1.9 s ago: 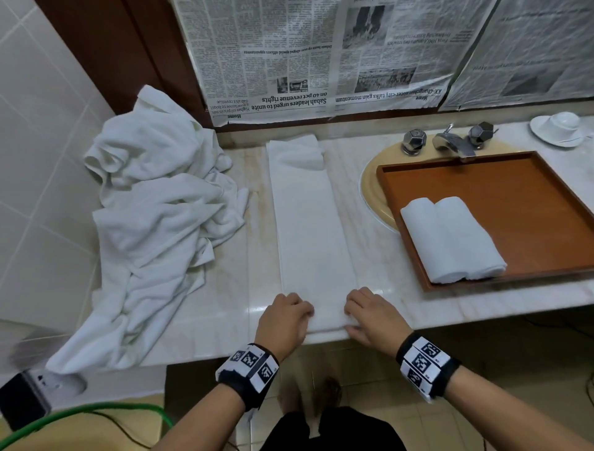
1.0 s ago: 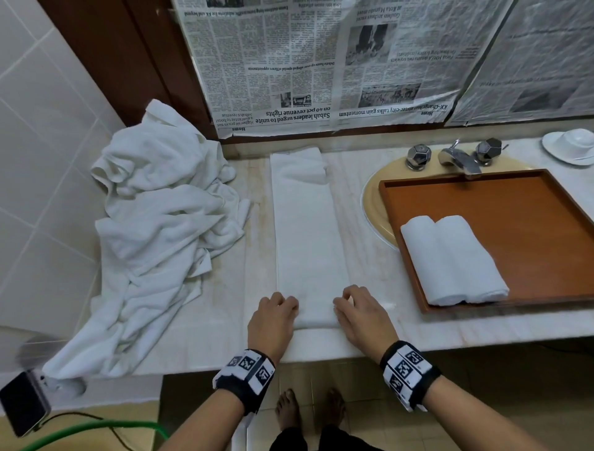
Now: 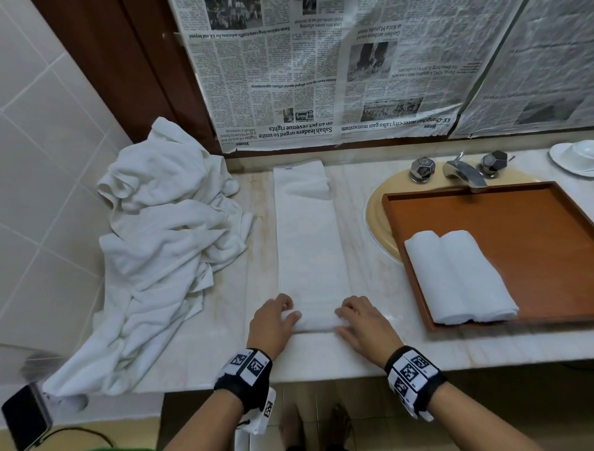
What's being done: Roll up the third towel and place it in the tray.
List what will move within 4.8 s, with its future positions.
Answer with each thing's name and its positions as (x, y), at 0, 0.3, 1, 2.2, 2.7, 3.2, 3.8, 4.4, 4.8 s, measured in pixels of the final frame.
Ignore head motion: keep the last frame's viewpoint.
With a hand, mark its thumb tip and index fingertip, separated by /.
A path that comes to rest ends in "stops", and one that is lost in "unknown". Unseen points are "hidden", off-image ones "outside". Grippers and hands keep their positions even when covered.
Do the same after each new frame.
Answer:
left hand: (297, 309)/(292, 307) (313, 333)/(305, 322) (307, 308)/(305, 293) (319, 323)/(303, 308) (298, 304)/(302, 301) (316, 309)/(309, 304) (302, 299)/(301, 296) (312, 297)/(307, 291) (312, 300)/(310, 285)
right hand: (338, 329)/(338, 318) (339, 307)/(337, 305) (335, 308)/(332, 302) (344, 300)/(340, 304) (332, 322)/(334, 312) (334, 304)/(336, 299) (329, 322)/(330, 305) (329, 297)/(329, 292) (321, 290)/(324, 285)

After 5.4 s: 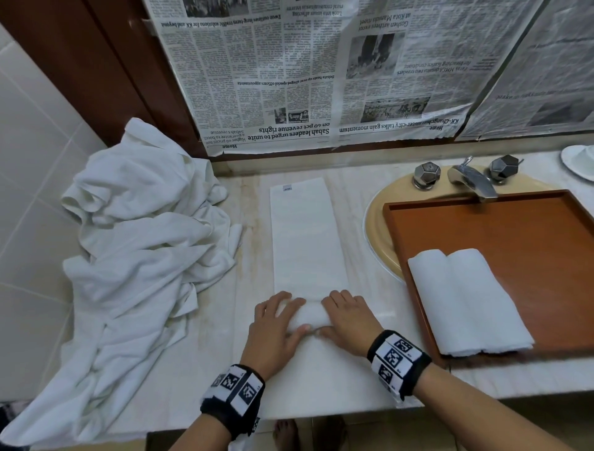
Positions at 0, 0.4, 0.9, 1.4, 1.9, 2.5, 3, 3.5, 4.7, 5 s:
white hand towel (third): (308, 270) (308, 272) (308, 269) (302, 262) (304, 259) (302, 256) stops
left hand: (307, 325)/(303, 301) (304, 314)/(301, 298) (307, 318)/(301, 295) (307, 302)/(297, 283) (307, 291)/(294, 275) (306, 285)/(294, 267) (303, 274)/(294, 266) (313, 284)/(289, 270) (310, 273)/(299, 253) (310, 272)/(303, 255)
right hand: (316, 332)/(328, 312) (330, 349)/(329, 318) (322, 316)/(321, 292) (312, 296)/(322, 289) (315, 311)/(321, 289) (329, 312)/(323, 278) (320, 310)/(321, 272) (313, 282)/(317, 267) (318, 272)/(319, 253) (333, 296)/(325, 266)

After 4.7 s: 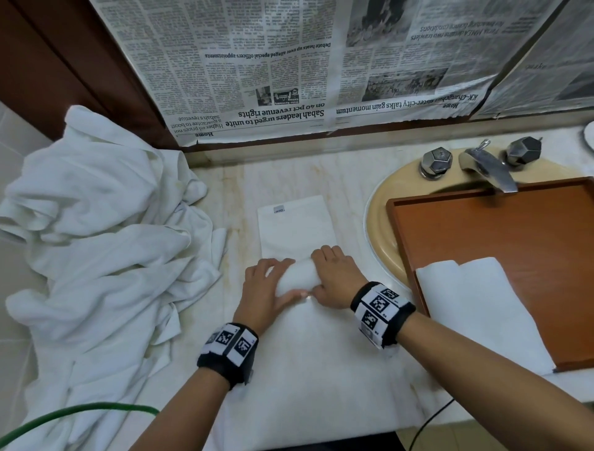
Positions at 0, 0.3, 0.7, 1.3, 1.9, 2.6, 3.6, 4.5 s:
white hand towel (third): (298, 260) (299, 263) (299, 264) (301, 272) (299, 273) (300, 275) (407, 335) (543, 310)
left hand: (307, 291)/(292, 262) (307, 288)/(297, 263) (304, 289)/(295, 260) (307, 297)/(299, 263) (303, 284)/(296, 257) (301, 282)/(285, 247) (416, 316)/(403, 265) (511, 355)/(474, 281)
right hand: (314, 284)/(315, 260) (332, 309)/(322, 274) (320, 294)/(317, 258) (318, 300)/(313, 265) (317, 309)/(314, 264) (311, 289)/(324, 273) (415, 346)/(428, 293) (570, 311)/(550, 305)

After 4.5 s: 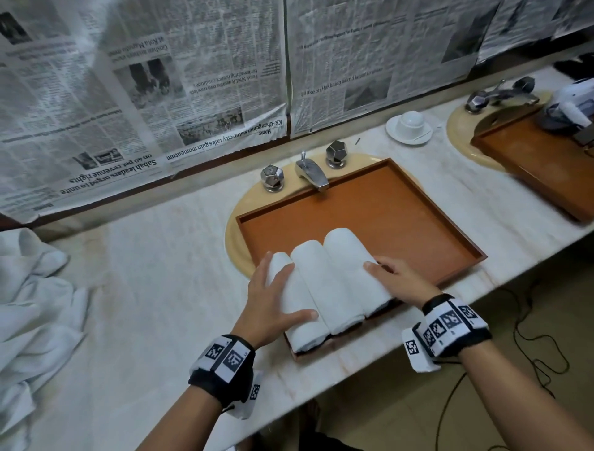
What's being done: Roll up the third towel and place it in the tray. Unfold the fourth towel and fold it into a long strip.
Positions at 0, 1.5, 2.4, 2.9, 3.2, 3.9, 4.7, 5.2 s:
white hand towel (third): (357, 270) (359, 256) stops
white hand towel (fourth): (23, 372) (23, 372) (21, 408) (65, 338) (145, 364) (211, 433) (201, 439) (202, 450)
left hand: (317, 314)/(292, 264) (85, 354)/(68, 323) outside outside (95, 344)/(92, 333) (206, 430)/(209, 428) outside outside
right hand: (365, 264)/(361, 264) (115, 348)/(134, 292) outside/(13, 330) (28, 220)/(46, 223) (165, 299)/(168, 295) (255, 395)/(259, 395) (215, 446)/(219, 450) (214, 440)/(222, 433)

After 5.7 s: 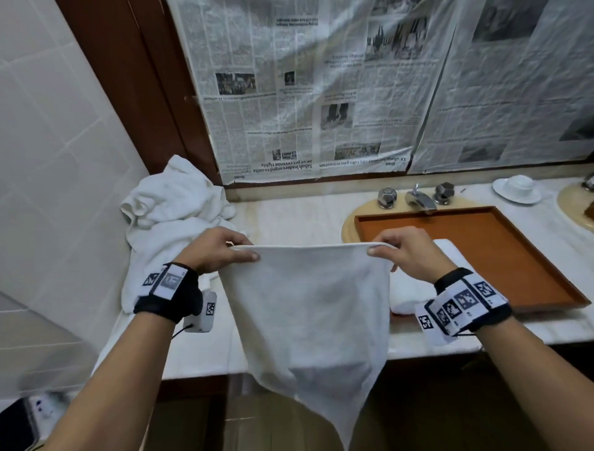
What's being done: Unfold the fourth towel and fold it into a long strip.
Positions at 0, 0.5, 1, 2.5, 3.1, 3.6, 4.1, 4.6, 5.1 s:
white hand towel (fourth): (314, 321) (297, 299) (277, 273) (296, 256) (305, 259) (302, 254) (280, 248) (257, 256) (263, 261)
left hand: (257, 257)/(252, 256) (229, 220)/(223, 226) (212, 197)/(211, 200) (292, 205)/(291, 202) (332, 207)/(326, 207) (321, 198)/(321, 199) (294, 190)/(291, 188) (243, 211)/(241, 209) (244, 220)/(243, 213)
right hand: (370, 250)/(373, 255) (361, 215)/(363, 220) (329, 186)/(329, 185) (328, 223)/(334, 223) (334, 219)/(338, 221) (331, 219)/(333, 225) (303, 213)/(305, 215) (248, 228)/(250, 229) (268, 234)/(270, 227)

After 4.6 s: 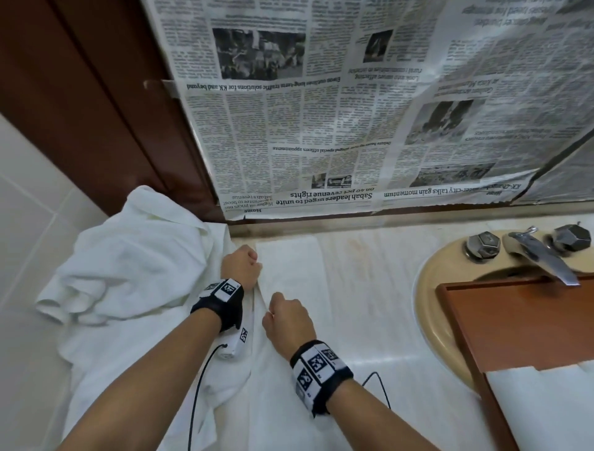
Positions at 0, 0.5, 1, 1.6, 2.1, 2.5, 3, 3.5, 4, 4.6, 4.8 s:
white hand towel (fourth): (288, 353) (297, 361) (342, 362) (348, 380) (350, 403) (336, 405) (342, 404) (347, 404) (340, 369) (338, 356) (337, 355)
left hand: (258, 263)/(255, 258) (260, 278)/(257, 263) (298, 267)/(303, 261) (314, 293)/(305, 280) (310, 308)/(307, 320) (296, 319)/(295, 321) (299, 322)/(295, 322) (294, 320)/(299, 315) (307, 310)/(306, 286) (303, 277)/(297, 255) (319, 275)/(318, 254)
right hand: (272, 310)/(275, 309) (304, 319)/(305, 299) (367, 313)/(359, 291) (375, 384)/(383, 371) (387, 387)/(390, 397) outside/(299, 441) outside/(334, 447) (326, 421)/(338, 404) (345, 316)/(348, 289) (346, 282)/(352, 259) (329, 282)/(331, 258)

